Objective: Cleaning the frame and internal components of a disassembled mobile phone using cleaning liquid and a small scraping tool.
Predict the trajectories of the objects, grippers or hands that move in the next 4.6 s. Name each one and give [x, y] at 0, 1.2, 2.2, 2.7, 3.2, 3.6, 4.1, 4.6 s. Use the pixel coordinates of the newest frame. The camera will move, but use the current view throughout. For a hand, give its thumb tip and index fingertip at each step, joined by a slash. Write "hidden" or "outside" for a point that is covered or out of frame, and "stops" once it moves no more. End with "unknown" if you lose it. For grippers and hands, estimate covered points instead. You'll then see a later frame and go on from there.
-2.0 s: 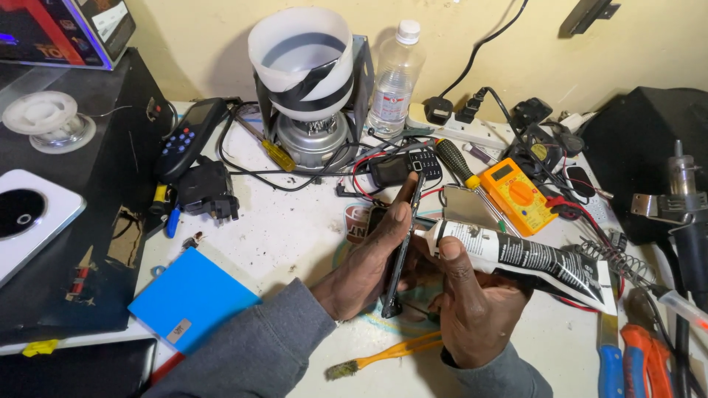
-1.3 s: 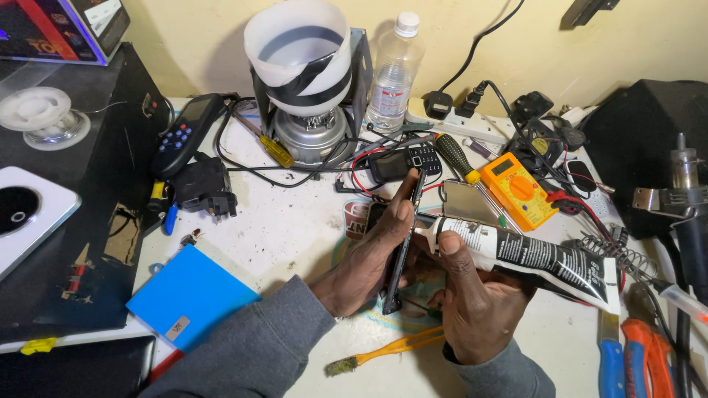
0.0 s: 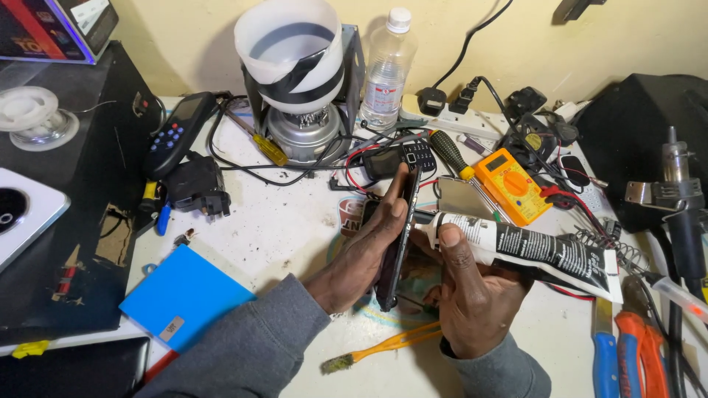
disassembled smartphone: [399, 240] [400, 238] [394, 238] [380, 237] [359, 227] [368, 224] [366, 225] [372, 222]
black and white glue tube: [522, 249] [520, 251] [551, 220] [454, 197] [390, 201] [392, 202] [389, 199] [401, 207]
small white glue cap: hidden hidden hidden hidden [476, 230] [478, 219] [416, 234] hidden
left hand: [399, 200]/[404, 162] [402, 203]/[405, 161] [396, 204]/[392, 168] [382, 195]/[396, 197] [350, 182]/[370, 185] [357, 180]/[360, 185] [358, 178]/[356, 180] [369, 185]/[364, 180]
right hand: [458, 254]/[453, 232] [446, 253]/[451, 235] [489, 211]/[454, 224] [436, 228]/[437, 231] [468, 246]/[459, 205] [472, 224]/[477, 214] [417, 243]/[431, 244] [415, 237]/[421, 230]

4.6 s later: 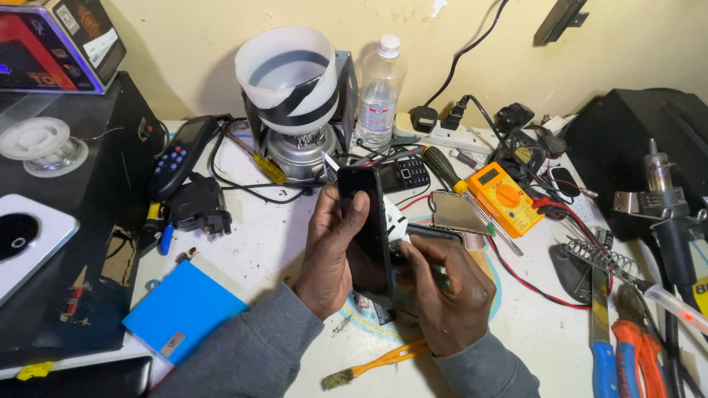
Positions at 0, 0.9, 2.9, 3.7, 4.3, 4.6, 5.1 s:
disassembled smartphone: [366, 234] [356, 232] [461, 237] [457, 254] [447, 215] [404, 220] [405, 228]
black and white glue tube: [392, 219] [429, 182] [153, 276] stops
left hand: [362, 200]/[358, 195] [347, 190]/[346, 199] unknown
right hand: [407, 248]/[413, 241] [490, 213]/[466, 235] [477, 272]/[471, 283] [472, 289]/[469, 300] [458, 236]/[449, 248] [416, 257]/[423, 270] [440, 253]/[433, 251]

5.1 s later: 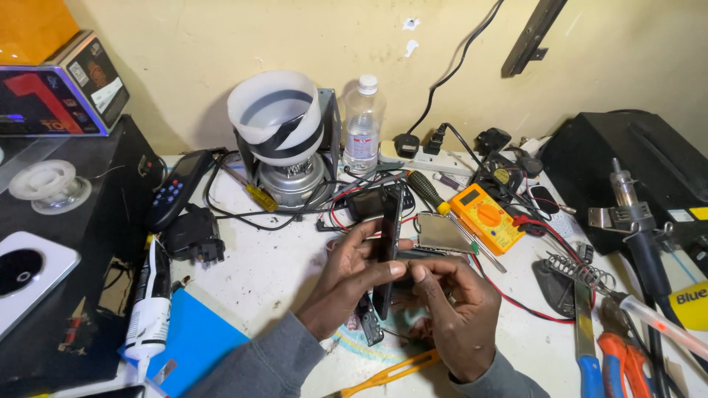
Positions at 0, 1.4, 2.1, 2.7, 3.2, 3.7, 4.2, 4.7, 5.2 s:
disassembled smartphone: [387, 250] [388, 255] [369, 245] [365, 240] [370, 242] [374, 251] [381, 261] [389, 275] [389, 280]
green-handled screwdriver: [432, 353] [432, 353] [432, 353] [409, 340] [447, 296] [466, 253] [484, 225] [486, 259] [471, 255]
left hand: [399, 267]/[396, 225] [398, 271]/[389, 222] [365, 242]/[408, 232] [377, 251]/[394, 222] [381, 243]/[403, 226] [386, 251]/[404, 247] [387, 258]/[412, 266] [394, 285]/[416, 278] [401, 294]/[414, 287]
right hand: [420, 272]/[415, 271] [468, 246]/[469, 244] [406, 274]/[405, 270] [404, 353]/[416, 336] [437, 291]/[439, 293] [461, 262]/[470, 239] [485, 255]/[480, 229] [427, 259]/[462, 276] [420, 262]/[460, 275]

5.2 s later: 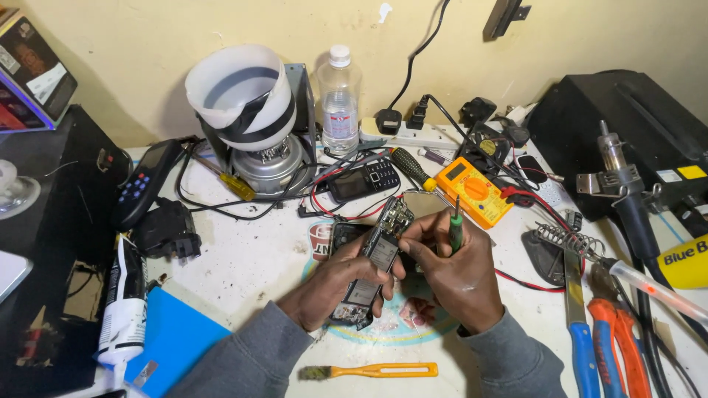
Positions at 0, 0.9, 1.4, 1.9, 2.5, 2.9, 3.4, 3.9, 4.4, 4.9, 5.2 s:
disassembled smartphone: [373, 261] [377, 264] [376, 265] [378, 271] [392, 240] [385, 236] [397, 251] [394, 258] [390, 258] [372, 238] [373, 242]
green-handled screwdriver: [456, 229] [462, 238] [436, 244] [436, 259] [459, 276] [503, 265] [519, 266] [484, 266] [482, 269] [503, 223] [490, 212]
left hand: [386, 274]/[399, 266] [389, 279]/[406, 261] [394, 282]/[414, 258] [401, 282]/[415, 264] [411, 251]/[428, 225] [399, 249]/[409, 222] [409, 270]/[423, 253] [408, 278]/[423, 258] [402, 274]/[416, 256] [383, 255]/[407, 222] [380, 258]/[414, 232]
right hand: [404, 240]/[445, 251] [400, 240]/[444, 257] [402, 243]/[433, 259] [401, 246]/[436, 264] [409, 228]/[447, 267] [433, 225]/[468, 265] [431, 228]/[462, 263] [422, 235]/[455, 263] [417, 235]/[447, 265] [443, 220]/[457, 234] [451, 221]/[444, 220]

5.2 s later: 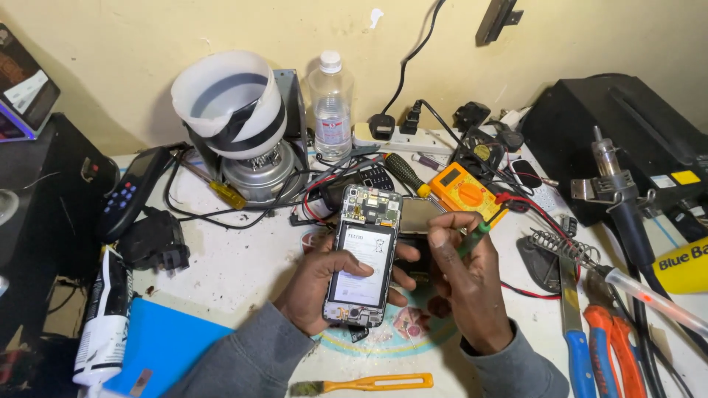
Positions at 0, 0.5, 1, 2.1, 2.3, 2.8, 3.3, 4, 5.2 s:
green-handled screwdriver: [477, 235] [462, 212] [447, 231] [423, 238] [447, 244] [447, 243] [445, 242] [438, 241] [437, 245]
left hand: [370, 273]/[405, 246] [369, 277]/[404, 244] [370, 256]/[396, 249] [383, 272]/[395, 260] [379, 266]/[392, 259] [378, 264]/[391, 259] [376, 264]/[390, 253] [372, 261]/[386, 248] [357, 249]/[399, 243]
right hand: [442, 235]/[436, 232] [473, 228]/[447, 214] [445, 239]/[462, 224] [434, 248]/[436, 234] [441, 245]/[435, 238] [444, 243]/[444, 231] [444, 242]/[445, 233] [437, 249]/[443, 234] [434, 242]/[436, 234]

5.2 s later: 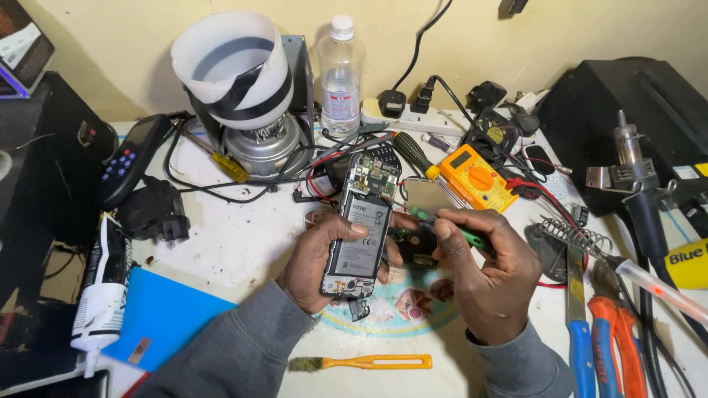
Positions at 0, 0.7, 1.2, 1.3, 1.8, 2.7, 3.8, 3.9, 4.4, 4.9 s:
disassembled smartphone: [361, 227] [367, 234] [370, 237] [368, 237] [370, 235] [369, 242] [374, 259] [373, 258] [367, 254] [362, 250]
green-handled screwdriver: [448, 227] [452, 230] [437, 224] [450, 226] [452, 224] [485, 196] [435, 239] [443, 235] [453, 276] [444, 295]
left hand: [363, 228]/[407, 224] [380, 244]/[399, 229] [383, 243]/[399, 234] [382, 242]/[398, 233] [380, 241]/[396, 230] [374, 246]/[414, 239] [384, 273]/[410, 251] [382, 273]/[410, 251] [369, 261]/[393, 246] [369, 250]/[380, 235]
right hand: [446, 224]/[448, 216] [444, 231]/[453, 218] [455, 232]/[453, 218] [453, 233]/[455, 217] [452, 228]/[458, 216] [453, 217]/[458, 219] [415, 234]/[411, 249] [413, 237]/[413, 245] [408, 245]/[440, 285] [410, 248]/[431, 289]

